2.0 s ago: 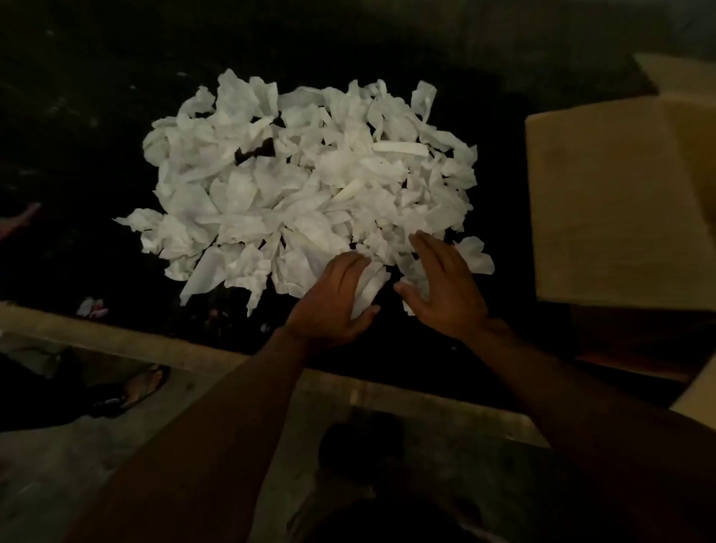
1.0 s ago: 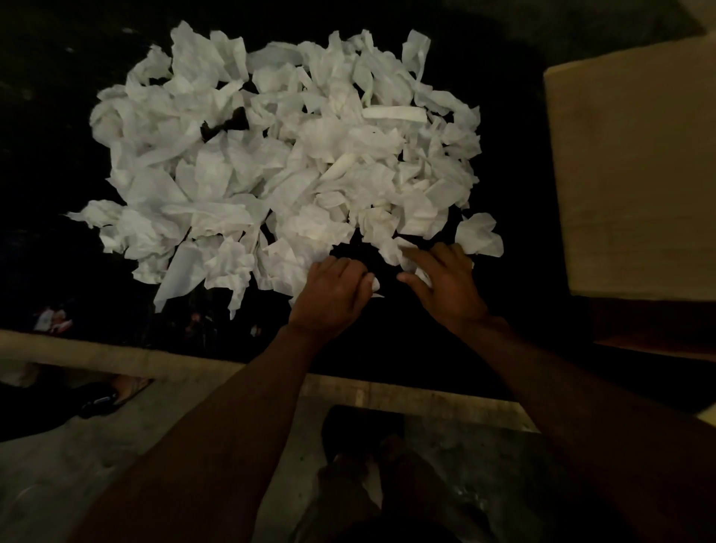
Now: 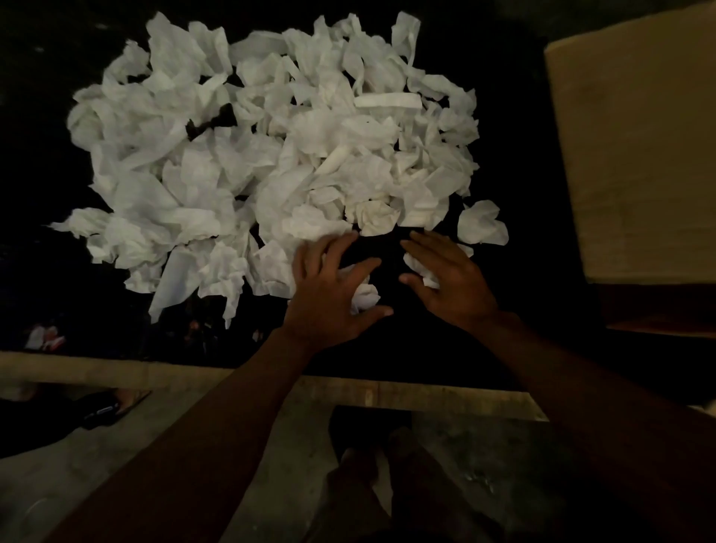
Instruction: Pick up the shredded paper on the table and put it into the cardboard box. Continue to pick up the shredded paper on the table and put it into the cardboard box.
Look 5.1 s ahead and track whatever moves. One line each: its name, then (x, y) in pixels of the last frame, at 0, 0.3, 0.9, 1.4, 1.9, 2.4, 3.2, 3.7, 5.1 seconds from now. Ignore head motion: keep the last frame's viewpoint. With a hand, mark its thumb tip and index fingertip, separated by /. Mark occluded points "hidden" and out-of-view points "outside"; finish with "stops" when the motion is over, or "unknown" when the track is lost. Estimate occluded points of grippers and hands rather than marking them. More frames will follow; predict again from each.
handful of white shredded paper: (358, 293) (350, 283) (338, 270) (323, 162) outside outside outside outside hidden
handful of white shredded paper: (424, 266) (423, 268) (428, 266) (486, 167) outside outside outside outside hidden
left hand: (391, 304)/(374, 259) (383, 286)/(363, 247) (375, 272)/(345, 225) (376, 174)/(338, 91) outside outside outside outside (233, 291)/(206, 257)
right hand: (403, 274)/(407, 241) (403, 272)/(408, 241) (400, 264)/(407, 245) (426, 155)/(449, 122) outside outside outside outside (296, 269)/(307, 213)

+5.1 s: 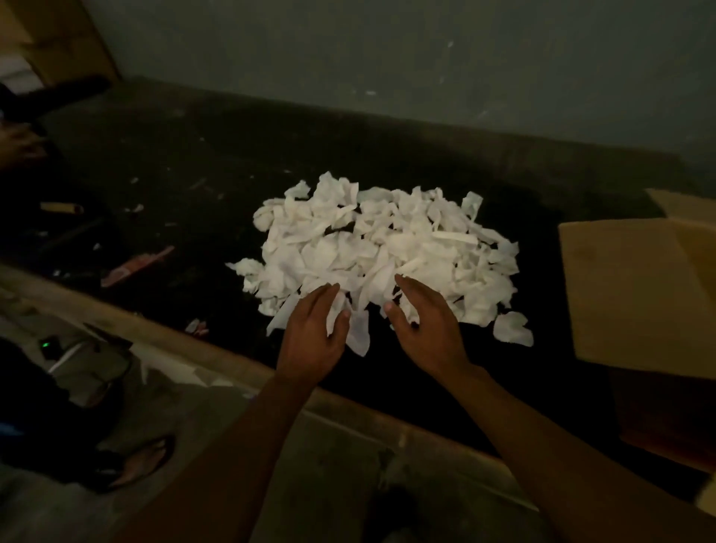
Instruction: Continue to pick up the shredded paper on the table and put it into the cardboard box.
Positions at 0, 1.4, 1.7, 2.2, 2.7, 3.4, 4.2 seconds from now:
handful of white shredded paper: (319, 305) (291, 305) (295, 284) (303, 297) (303, 291) (300, 283) (393, 167)
handful of white shredded paper: hidden (338, 326) (349, 286) (354, 300) (352, 302) (361, 277) (492, 158)
left hand: (347, 309)/(336, 288) (300, 298)/(291, 308) (300, 271)/(298, 273) (328, 308)/(313, 289) (304, 301)/(316, 274) (311, 285)/(303, 269) (423, 166)/(408, 143)
right hand: (387, 304)/(399, 279) (325, 316)/(332, 315) (336, 281)/(340, 260) (344, 292)/(346, 283) (342, 292)/(340, 279) (338, 263)/(345, 262) (471, 144)/(493, 121)

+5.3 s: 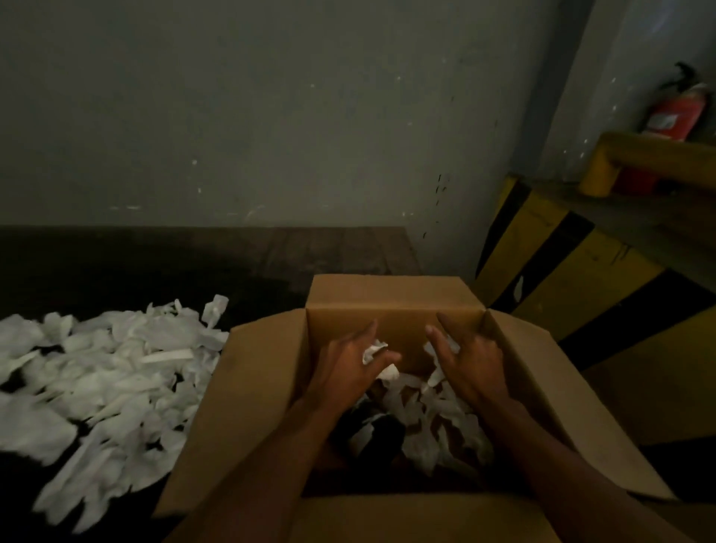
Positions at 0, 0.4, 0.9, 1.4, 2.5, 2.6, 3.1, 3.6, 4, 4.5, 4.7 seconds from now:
handful of white shredded paper: (377, 358) (400, 392) (395, 397) hidden hidden hidden hidden hidden hidden hidden hidden
handful of white shredded paper: (441, 354) (430, 354) (429, 395) hidden hidden hidden hidden hidden hidden hidden hidden
handful of white shredded paper: hidden hidden hidden hidden (64, 465) (64, 465) (127, 458) (111, 454) (110, 465) stops
handful of white shredded paper: hidden hidden hidden hidden (130, 457) (130, 457) (167, 458) (135, 455) (131, 456) (147, 450) (154, 444)
left hand: (398, 350)/(373, 316) (393, 345)/(381, 317) (388, 335)/(372, 307) (252, 335)/(239, 308) outside (23, 468)/(30, 438) (125, 472)/(144, 417) (104, 457)/(122, 422) (94, 456)/(118, 445) (104, 438)/(108, 442) (103, 431)/(110, 440)
right hand: (429, 327)/(436, 312) (435, 338)/(436, 314) (436, 330)/(435, 314) (312, 326)/(319, 299) (72, 439)/(104, 415) (95, 434)/(122, 411) (145, 441)/(183, 411) (114, 444)/(156, 410) (84, 486)/(136, 420) (129, 447)/(143, 438) (147, 441)/(149, 433)

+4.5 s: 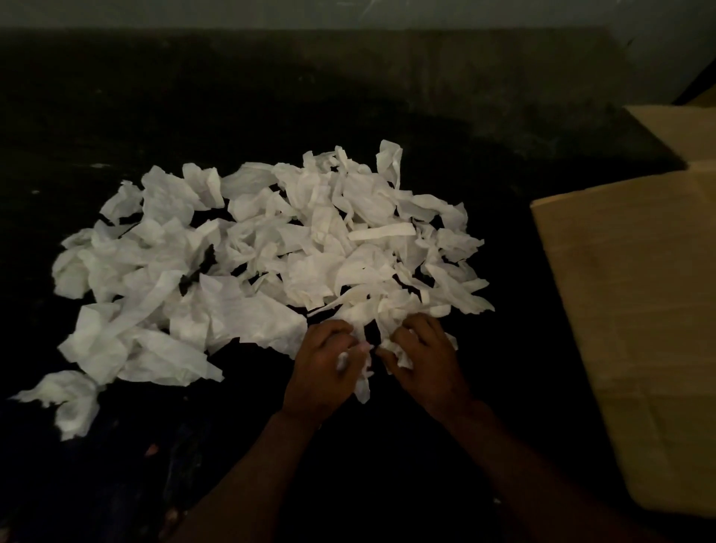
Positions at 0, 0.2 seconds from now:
left hand: (362, 340)/(356, 341) (351, 329)/(351, 336)
right hand: (382, 346)/(392, 336) (397, 340)/(402, 333)

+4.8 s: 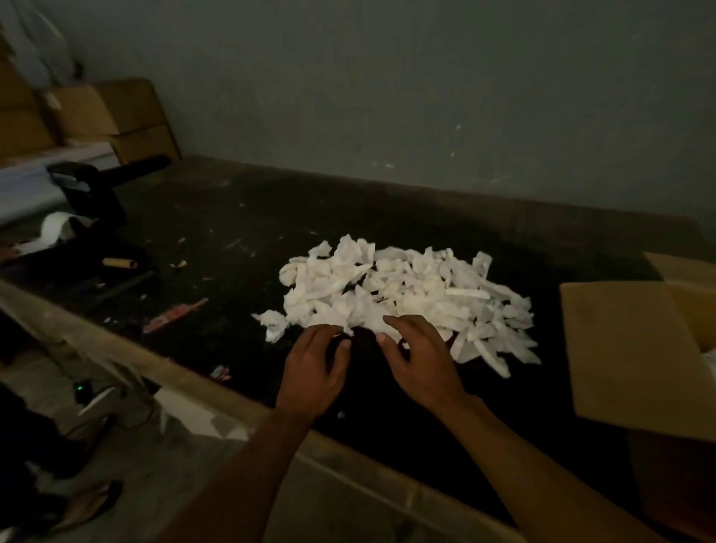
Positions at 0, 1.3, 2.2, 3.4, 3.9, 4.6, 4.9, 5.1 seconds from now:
handful of white shredded paper: hidden (314, 306) (317, 320) (325, 342) (329, 322) (343, 271) (385, 265) (445, 256)
handful of white shredded paper: hidden (359, 299) (361, 310) (366, 326) (368, 310) (393, 269) (451, 270) (519, 277)
left hand: (345, 339)/(343, 330) (314, 306)/(291, 287) (324, 322)/(317, 306) (325, 334)/(320, 324) (325, 293)/(322, 309) (350, 246)/(347, 233) (392, 235)/(387, 224) (456, 230)/(449, 215)
right hand: (380, 334)/(383, 321) (346, 305)/(359, 288) (340, 316)/(346, 314) (364, 321)/(367, 317) (363, 303)/(372, 306) (384, 244)/(400, 228) (442, 241)/(467, 226) (512, 247)/(545, 225)

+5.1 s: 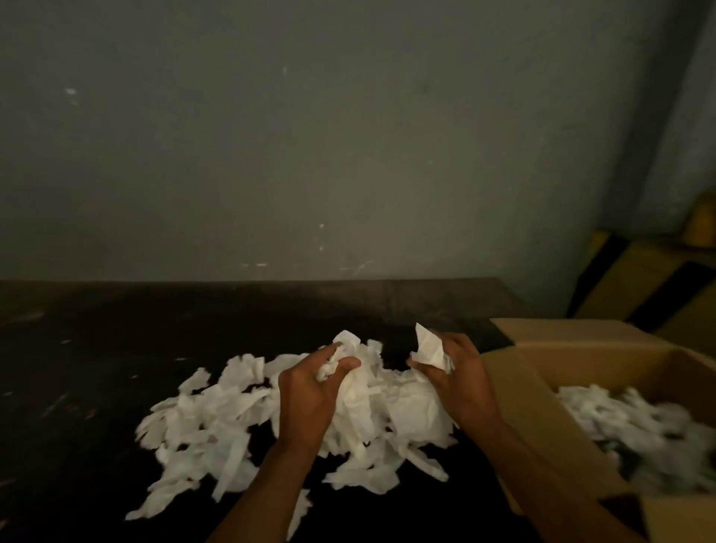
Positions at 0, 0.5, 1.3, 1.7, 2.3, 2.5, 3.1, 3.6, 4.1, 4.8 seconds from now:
handful of white shredded paper: (350, 381) (552, 359) (601, 404) (603, 406) (603, 406) (603, 406) hidden hidden hidden hidden
handful of white shredded paper: (421, 383) (625, 366) (658, 404) (652, 406) (652, 406) (652, 406) hidden hidden hidden hidden
handful of white shredded paper: hidden hidden hidden hidden hidden hidden (352, 463) (367, 449) (362, 450) (358, 448)
left hand: (357, 358)/(346, 342) (574, 335)/(565, 324) (626, 384)/(602, 361) (613, 376)/(593, 341) (497, 371)/(477, 348) (411, 404)/(394, 380) (347, 476)/(342, 446) (394, 468)/(372, 422) (371, 452)/(365, 442) (363, 452)/(355, 422)
right hand: (409, 360)/(427, 331) (631, 342)/(647, 318) (678, 390)/(666, 366) (674, 381)/(666, 361) (541, 372)/(534, 348) (463, 389)/(457, 365) (385, 464)/(396, 433) (404, 446)/(407, 414) (391, 453)/(398, 435) (388, 444)/(390, 433)

